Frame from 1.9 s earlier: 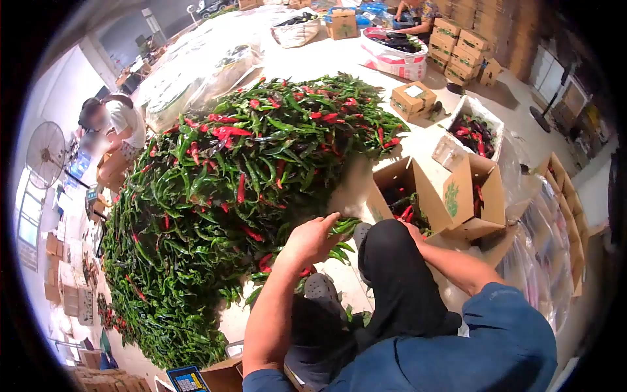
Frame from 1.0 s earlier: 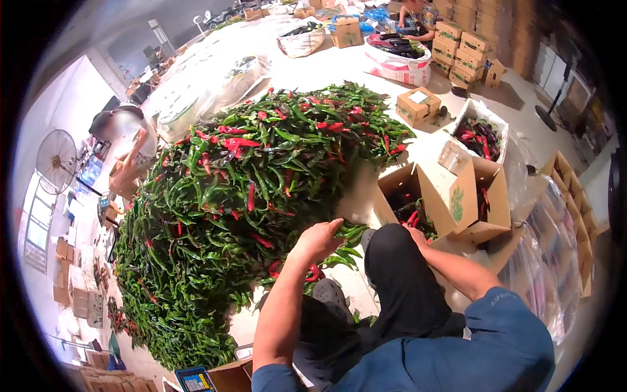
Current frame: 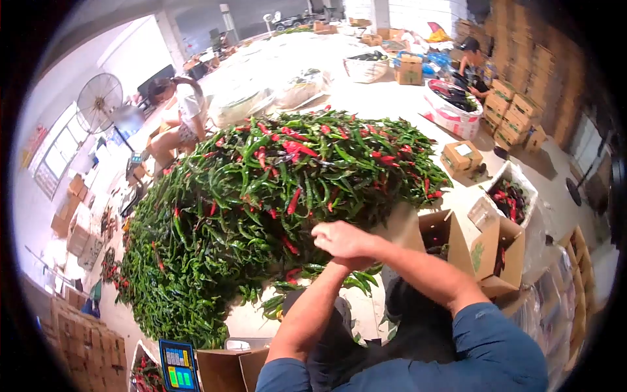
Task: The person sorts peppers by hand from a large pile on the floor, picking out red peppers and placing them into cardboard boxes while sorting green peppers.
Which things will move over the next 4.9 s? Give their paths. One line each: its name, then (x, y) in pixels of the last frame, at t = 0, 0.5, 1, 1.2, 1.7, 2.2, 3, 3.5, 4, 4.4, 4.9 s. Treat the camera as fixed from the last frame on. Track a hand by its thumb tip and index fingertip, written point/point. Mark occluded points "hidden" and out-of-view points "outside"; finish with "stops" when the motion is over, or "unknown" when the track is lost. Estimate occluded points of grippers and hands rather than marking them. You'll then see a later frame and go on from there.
left hand: (373, 257)/(371, 247) (379, 257)/(377, 248) (385, 260)/(383, 242) (382, 258)/(380, 240) (366, 228)/(353, 200) (434, 242)/(263, 83) (264, 272)/(211, 250) (316, 276)/(272, 236) (321, 284)/(287, 248) (330, 290)/(306, 260) (347, 287)/(336, 260)
right hand: (318, 241)/(317, 237) (323, 240)/(324, 235) (391, 139)/(404, 121) (392, 118)/(399, 104) (371, 199)/(373, 194) (368, 215)/(367, 211) (366, 209)/(367, 203) (434, 96)/(437, 86) (453, 81)/(456, 88) (459, 101)/(461, 100) (454, 104)/(453, 97)

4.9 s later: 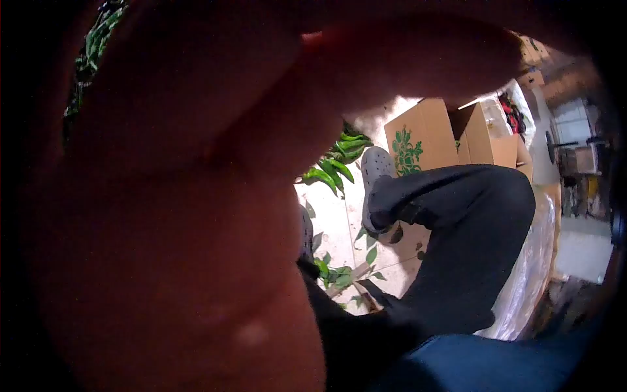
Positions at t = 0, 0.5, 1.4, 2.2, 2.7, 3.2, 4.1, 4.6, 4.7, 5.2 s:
left hand: (364, 239)/(330, 156) (290, 300)/(267, 230) (275, 316)/(269, 261) (276, 311)/(272, 261) (279, 311)/(278, 264) (283, 287)/(281, 241) unknown

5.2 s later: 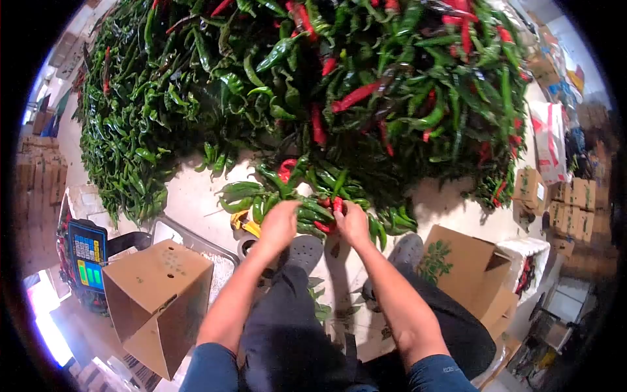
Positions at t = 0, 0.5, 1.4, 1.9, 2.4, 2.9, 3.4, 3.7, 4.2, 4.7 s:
bunch of red peppers: (331, 211) (316, 218) (303, 138) (336, 198) (303, 210) (339, 182) (588, 279) (508, 308) (484, 313) hidden
curled red pepper: (287, 170) (287, 170) (242, 169) (216, 169) (309, 202) (337, 177) (559, 242) (482, 293) hidden hidden
left hand: (293, 213)/(297, 201) (297, 227)/(305, 210) (283, 173)/(278, 163) (218, 172)/(215, 165) (295, 208)/(310, 208) (313, 183)/(331, 169) (564, 276)/(562, 240) (487, 311)/(481, 303) (365, 195)/(365, 188) (397, 91)/(376, 81)
right hand: (337, 210)/(343, 206) (318, 215)/(326, 208) (307, 142)/(312, 131) (346, 208)/(344, 198) (314, 240)/(308, 220) (326, 218)/(345, 164) (541, 294)/(574, 238) (484, 322)/(498, 298) (459, 247)/(459, 222) (395, 107)/(386, 108)

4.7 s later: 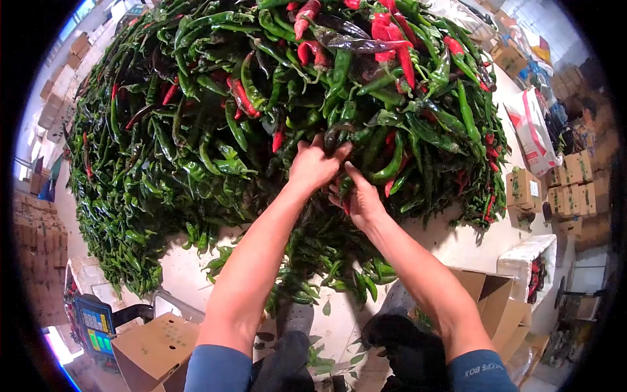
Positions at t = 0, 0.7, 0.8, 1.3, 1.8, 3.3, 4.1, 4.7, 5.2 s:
bunch of brownish red-green peppers: (344, 191) (363, 246) (362, 253) (360, 259) (375, 254) hidden hidden hidden hidden
slim red pepper: hidden (338, 279) (333, 284) (360, 300) hidden (351, 266) (370, 236) (360, 184) (364, 186)
bunch of long red peppers: hidden (397, 188) (397, 188) (397, 188) (397, 188) (397, 188) (398, 224) (391, 159) (384, 165)
left hand: (347, 149)/(328, 141) (333, 248)/(336, 238) (331, 255)/(331, 243) (360, 275)/(354, 247) (357, 278)/(367, 253) (355, 277)/(355, 264) (382, 253)/(384, 243) (367, 198)/(361, 196) (364, 201)/(355, 190)
right hand: (348, 166)/(341, 167) (362, 260)/(358, 256) (362, 269)/(356, 264) (360, 277)/(358, 255) (359, 281)/(364, 257) (466, 300)/(481, 280) (385, 238)/(386, 232) (393, 179)/(401, 168) (384, 181)/(397, 160)

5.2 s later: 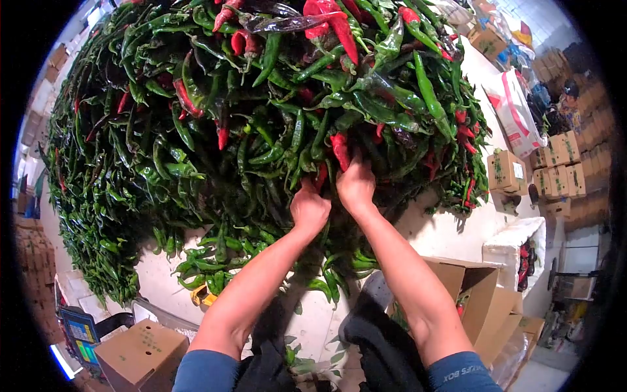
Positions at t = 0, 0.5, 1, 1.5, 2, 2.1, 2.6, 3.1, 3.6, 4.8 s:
slim red pepper: (321, 177) (309, 215) (348, 166) (345, 139) (355, 188) (354, 210) (340, 248) (272, 268) (311, 274) (245, 185)
bunch of long red peppers: (341, 153) (362, 190) (381, 179) (388, 168) (385, 182) (389, 192) (380, 207) (409, 219) (460, 310) (460, 310)
left hand: (321, 193)/(312, 182) (319, 229)/(315, 214) (347, 180)/(344, 164) (361, 153)/(362, 147) (365, 199)/(365, 187) (360, 215)/(362, 203) (360, 255)/(352, 250) (291, 278)/(283, 274) (330, 274)/(338, 260) (269, 189)/(265, 188)
right hand: (343, 171)/(357, 147) (351, 208)/(350, 193) (368, 184)/(364, 178) (378, 164)/(377, 156) (366, 183)/(369, 174) (368, 198)/(371, 194) (364, 236)/(372, 218) (407, 250)/(415, 233) (461, 332)/(483, 315) (370, 215)/(371, 215)

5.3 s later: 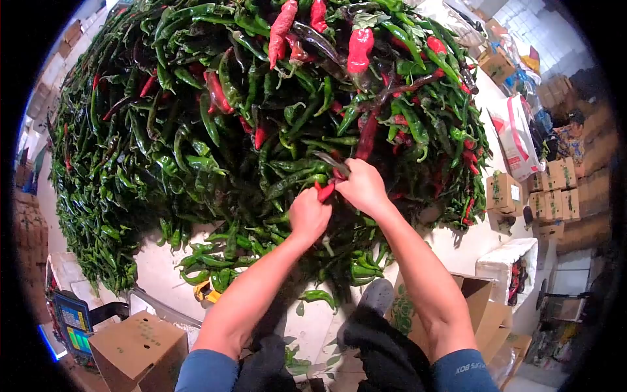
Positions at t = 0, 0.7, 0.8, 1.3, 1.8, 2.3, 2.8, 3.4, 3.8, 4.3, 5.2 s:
slim red pepper: (318, 188) (298, 233) (308, 241) (330, 245) (329, 259) (336, 255) (322, 252) (358, 276) (369, 282) (354, 256) (280, 290)
bunch of tapered red peppers: (330, 185) (373, 216) (346, 237) (349, 248) (353, 244) (351, 252) (403, 257) (486, 335) (542, 282) (518, 274) (518, 274)
dark green-brown pepper: (331, 162) (385, 212) (376, 242) (382, 246) (371, 255) (360, 263) (442, 301) (504, 325) (495, 322) (485, 319) hidden
left hand: (325, 199)/(318, 198) (321, 239)/(322, 238) (333, 249)/(340, 238) (354, 252)/(356, 254) (338, 242)/(353, 246) (345, 251)/(356, 249) (328, 268)/(328, 241) (358, 293)/(353, 291) (359, 291)/(362, 284) (350, 270)/(351, 261) (291, 284)/(292, 287)
right hand: (342, 180)/(347, 172) (370, 227)/(368, 224) (359, 252)/(354, 244) (365, 252)/(360, 256) (352, 268)/(349, 254) (351, 273)/(357, 258) (408, 254)/(405, 239) (493, 329)/(500, 318) (547, 287)/(554, 285) (477, 323)/(486, 316) (332, 291)/(339, 285)

